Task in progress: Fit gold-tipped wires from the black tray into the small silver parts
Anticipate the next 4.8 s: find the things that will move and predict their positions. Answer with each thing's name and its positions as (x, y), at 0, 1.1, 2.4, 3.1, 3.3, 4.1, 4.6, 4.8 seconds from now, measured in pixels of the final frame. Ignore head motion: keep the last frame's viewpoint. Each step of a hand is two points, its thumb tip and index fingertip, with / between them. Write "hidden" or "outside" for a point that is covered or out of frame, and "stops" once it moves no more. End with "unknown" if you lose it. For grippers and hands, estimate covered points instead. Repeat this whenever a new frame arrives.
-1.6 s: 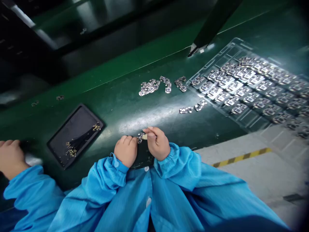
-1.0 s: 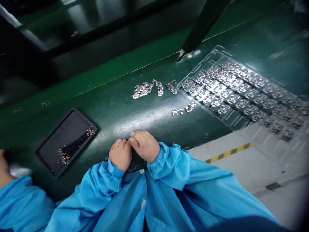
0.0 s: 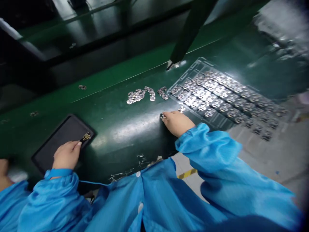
small silver part: (163, 116) (125, 142) (132, 140) (133, 140) (127, 134) (83, 93) stops
small silver part: (182, 109) (182, 109) (182, 109) (182, 109) (182, 109) (177, 113) (138, 138) (129, 145)
gold-tipped black wire: hidden (109, 143) (129, 140) (130, 140) hidden hidden hidden hidden
left hand: (79, 144)/(79, 144) (104, 149)/(106, 146) (130, 144)/(130, 143) (129, 144)/(130, 144) (129, 145)/(129, 144) (78, 143)/(77, 143) (78, 143)/(80, 142) (90, 144)/(91, 142)
right hand: (163, 119)/(161, 115) (120, 146)/(118, 140) (143, 133)/(141, 128) (139, 134)/(135, 132) (129, 137)/(127, 137) (172, 118)/(174, 115) (142, 136)/(137, 135) (128, 141)/(124, 137)

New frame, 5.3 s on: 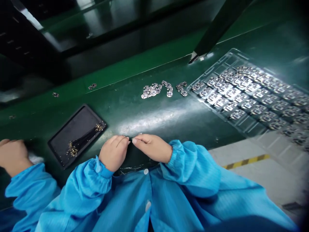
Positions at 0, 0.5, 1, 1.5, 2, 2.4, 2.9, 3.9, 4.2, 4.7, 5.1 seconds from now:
beige pointed stick tool: hidden (158, 149) (149, 136) (146, 136) hidden hidden hidden hidden hidden hidden (158, 143)
small silver part: (140, 135) (141, 138) (141, 138) (141, 137) (128, 111) (117, 88) (90, 79) stops
small silver part: (169, 92) (169, 92) (169, 92) (169, 92) (169, 92) (169, 92) (163, 100) (142, 135) stops
gold-tipped black wire: (130, 139) (138, 139) (138, 138) (138, 138) hidden hidden hidden hidden hidden hidden hidden
gold-tipped black wire: hidden hidden hidden hidden hidden hidden hidden hidden (118, 119) (139, 140) (139, 136)
left hand: (128, 143)/(130, 140) (137, 143)/(138, 142) (137, 142)/(137, 140) (137, 142)/(138, 141) (136, 144)/(136, 143) (109, 109)/(104, 102) (89, 134)/(90, 135) (109, 114)/(109, 117) (116, 119)/(116, 121) (137, 143)/(138, 139) (138, 139)/(138, 138)
right hand: (134, 140)/(131, 147) (150, 130)/(148, 133) (154, 131)/(153, 124) (150, 134)/(147, 127) (134, 140)/(132, 140) (157, 105)/(155, 103) (160, 104)/(161, 106) (138, 141)/(139, 141) (138, 138)/(138, 139) (144, 141)/(143, 146) (154, 124)/(151, 125)

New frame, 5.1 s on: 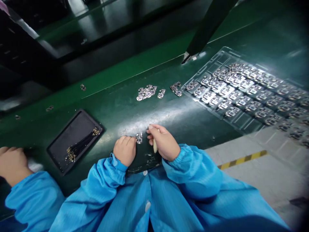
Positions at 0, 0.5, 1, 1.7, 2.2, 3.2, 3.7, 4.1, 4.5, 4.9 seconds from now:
beige pointed stick tool: (155, 145) (146, 135) (145, 135) (145, 133) (146, 133) (154, 126) (158, 123) hidden hidden hidden
small silver part: (139, 138) (140, 136) (140, 137) (138, 137) (136, 138) (134, 137) (112, 102) (63, 91) stops
small silver part: (177, 92) (177, 92) (177, 92) (177, 92) (177, 92) (177, 92) (177, 92) (173, 90) (151, 125) (144, 137)
left hand: (135, 141)/(136, 140) (136, 140)/(135, 139) (135, 140)/(135, 139) (135, 142)/(135, 141) (136, 141)/(136, 141) (136, 142)/(135, 140) (108, 114)/(105, 109) unknown
right hand: (150, 126)/(147, 126) (150, 130)/(148, 124) (148, 131)/(147, 125) (133, 135)/(132, 134) (151, 125)/(149, 122) (137, 134)/(135, 133) (160, 107)/(157, 109) (173, 95)/(172, 97) (151, 128)/(153, 129) (141, 143)/(146, 143)

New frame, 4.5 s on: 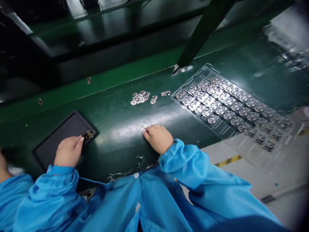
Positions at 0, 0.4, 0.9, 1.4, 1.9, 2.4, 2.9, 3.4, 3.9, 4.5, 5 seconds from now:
beige pointed stick tool: hidden hidden hidden (151, 166) (147, 143) (140, 139) (137, 140) (142, 132) hidden hidden hidden
small silver part: (144, 129) (137, 141) (124, 142) (133, 145) (133, 144) (132, 144) (132, 144) (125, 130) (73, 91) stops
small silver part: (154, 99) (154, 99) (154, 99) (154, 99) (154, 99) (154, 99) (154, 99) (154, 99) (151, 101) (133, 141) (134, 142)
gold-tipped black wire: hidden (94, 132) (112, 143) (133, 151) (132, 144) (132, 142) (132, 142) hidden hidden hidden hidden
gold-tipped black wire: hidden hidden hidden hidden hidden hidden hidden hidden hidden (96, 140) (125, 144)
left hand: (83, 139)/(84, 139) (90, 133)/(90, 132) (107, 146)/(108, 143) (131, 155)/(134, 151) (131, 146)/(132, 147) (131, 146)/(132, 145) (131, 146)/(132, 145) (119, 131)/(120, 131) (81, 140)/(80, 140) (93, 143)/(94, 142) (122, 149)/(123, 145)
right hand: (144, 132)/(146, 132) (134, 146)/(139, 146) (123, 143)/(121, 136) (133, 152)/(136, 158) (147, 127)/(144, 129) (144, 135)/(143, 130) (140, 136)/(136, 133) (141, 118)/(138, 121) (148, 106)/(147, 105) (133, 144)/(130, 141) (134, 144)/(133, 149)

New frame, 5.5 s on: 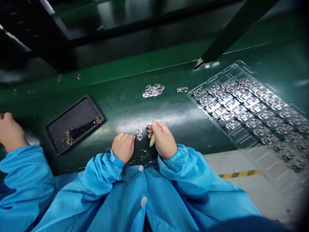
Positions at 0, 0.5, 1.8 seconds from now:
beige pointed stick tool: (153, 140) (147, 132) hidden
small silver part: (140, 135) (139, 134) (99, 68)
left hand: (133, 138)/(134, 138) (134, 138)/(134, 137) (88, 125)/(89, 127)
right hand: (153, 124)/(150, 124) (151, 129)/(151, 123) (150, 95)/(149, 96)

